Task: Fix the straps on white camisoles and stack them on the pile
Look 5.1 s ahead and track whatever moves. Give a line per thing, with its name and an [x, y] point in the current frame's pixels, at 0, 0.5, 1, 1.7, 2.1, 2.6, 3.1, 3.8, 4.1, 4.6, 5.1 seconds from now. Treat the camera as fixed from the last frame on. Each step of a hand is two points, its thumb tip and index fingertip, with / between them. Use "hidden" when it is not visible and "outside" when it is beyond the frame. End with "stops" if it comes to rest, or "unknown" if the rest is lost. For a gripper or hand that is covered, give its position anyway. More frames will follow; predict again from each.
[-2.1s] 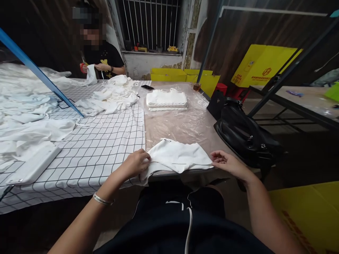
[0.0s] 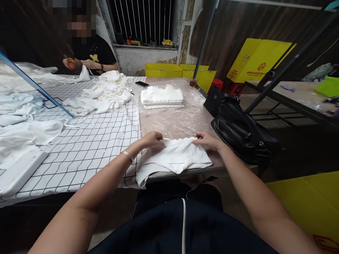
white camisole: [175, 157] [177, 142] [181, 125] [161, 112] [186, 151] [188, 151] [191, 146] stops
left hand: [165, 145]/[161, 143] [144, 137]/[141, 135] [143, 127]/[137, 130] [177, 68]/[181, 73] [178, 156]/[179, 156] [162, 146]/[160, 150] [165, 143]/[167, 143] [167, 134]/[169, 135] [162, 132]/[166, 131] [167, 129]/[168, 131] [171, 135]/[172, 138]
right hand: [191, 144]/[196, 140] [213, 133]/[214, 131] [218, 123]/[218, 124] [156, 129]/[159, 133] [181, 170]/[179, 169] [165, 164]/[170, 151] [199, 135]/[199, 136] stops

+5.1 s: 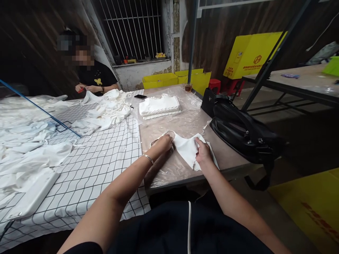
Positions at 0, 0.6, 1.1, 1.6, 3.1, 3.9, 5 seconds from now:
white camisole: [190, 150] [190, 149] [190, 149] [178, 159] [179, 160] [174, 167] [178, 165]
left hand: [170, 142]/[172, 145] [163, 173]/[166, 176] [159, 177]/[159, 180] [67, 215]/[74, 210] [173, 193]/[179, 173] [165, 145]/[172, 143] [161, 129]/[166, 126]
right hand: [195, 139]/[196, 140] [195, 138]/[197, 139] [195, 138]/[197, 139] [150, 177]/[148, 169] [157, 116]/[158, 117] [172, 157]/[170, 148] [164, 157]/[168, 157]

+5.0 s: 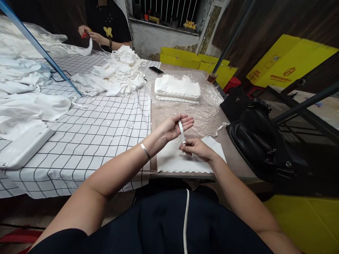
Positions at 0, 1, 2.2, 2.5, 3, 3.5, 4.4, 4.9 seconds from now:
white camisole: [190, 160] [188, 159] [189, 158] [189, 159] [189, 159] [188, 158] [193, 154] [190, 162]
left hand: [181, 116]/[187, 115] [180, 113]/[186, 112] [175, 148]/[171, 145] [176, 147]/[172, 147] [176, 147]/[172, 148] [174, 147]/[173, 140] [185, 160]/[186, 156] [220, 132]/[219, 131]
right hand: [179, 148]/[180, 148] [177, 141]/[179, 134] [180, 137]/[182, 138] [178, 142]/[179, 143] [178, 144]/[178, 144] [175, 140]/[178, 136] [211, 119]/[210, 120] [195, 163]/[195, 151]

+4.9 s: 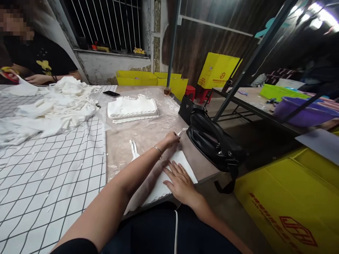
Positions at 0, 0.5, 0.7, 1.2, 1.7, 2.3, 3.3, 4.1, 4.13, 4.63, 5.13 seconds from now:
white camisole: [160, 181] [153, 179] [153, 177] [159, 177] [158, 180] [161, 179] [160, 173] [154, 176] [154, 176] [157, 174] [159, 173]
left hand: [181, 139]/[180, 139] [171, 109]/[173, 107] [167, 101]/[166, 96] [183, 140]/[187, 138] [177, 145]/[182, 141] [168, 156]/[175, 147] [163, 180]/[162, 178] [168, 198]/[170, 189] [168, 200]/[171, 189] [169, 208]/[172, 186] [158, 211]/[159, 185]

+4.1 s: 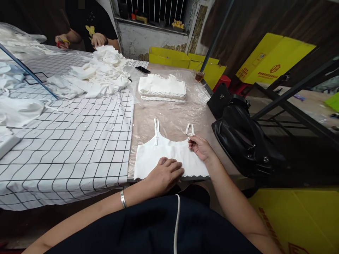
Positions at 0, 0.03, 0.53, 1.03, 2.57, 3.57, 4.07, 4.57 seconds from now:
white camisole: [171, 156] [171, 156] [173, 156] [175, 155] [180, 152] [177, 156] stops
left hand: [180, 179]/[183, 172] [180, 181]/[184, 172] [180, 188]/[186, 170] [169, 186]/[173, 166] unknown
right hand: [188, 136]/[192, 138] [189, 136]/[193, 138] [200, 133]/[203, 134] [209, 135]/[212, 138] stops

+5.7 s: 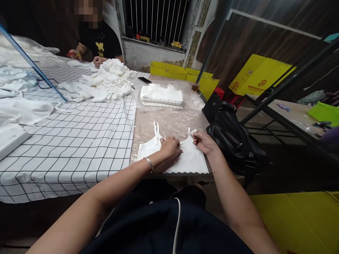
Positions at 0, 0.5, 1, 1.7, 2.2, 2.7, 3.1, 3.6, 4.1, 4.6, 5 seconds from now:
white camisole: [177, 158] [177, 159] [176, 160] [176, 161] [176, 161] [176, 161] [176, 161] [177, 161] [178, 158] [171, 154] [173, 154]
left hand: [181, 151]/[178, 148] [183, 151]/[180, 151] [182, 149]/[178, 152] [183, 150]/[180, 152] [183, 151]/[180, 152] [183, 150]/[179, 152] [183, 151]/[180, 150] [183, 152]/[180, 150] [182, 152]/[180, 147] [138, 159]/[138, 156] [148, 169]/[149, 159]
right hand: [191, 133]/[195, 134] [184, 142]/[186, 142] [181, 146]/[183, 147] [185, 147]/[185, 148] [184, 146]/[186, 147] [178, 144]/[183, 145] [179, 140]/[182, 140] [184, 130]/[184, 131] [185, 115]/[184, 119] [195, 137]/[199, 139] [202, 156]/[202, 157]

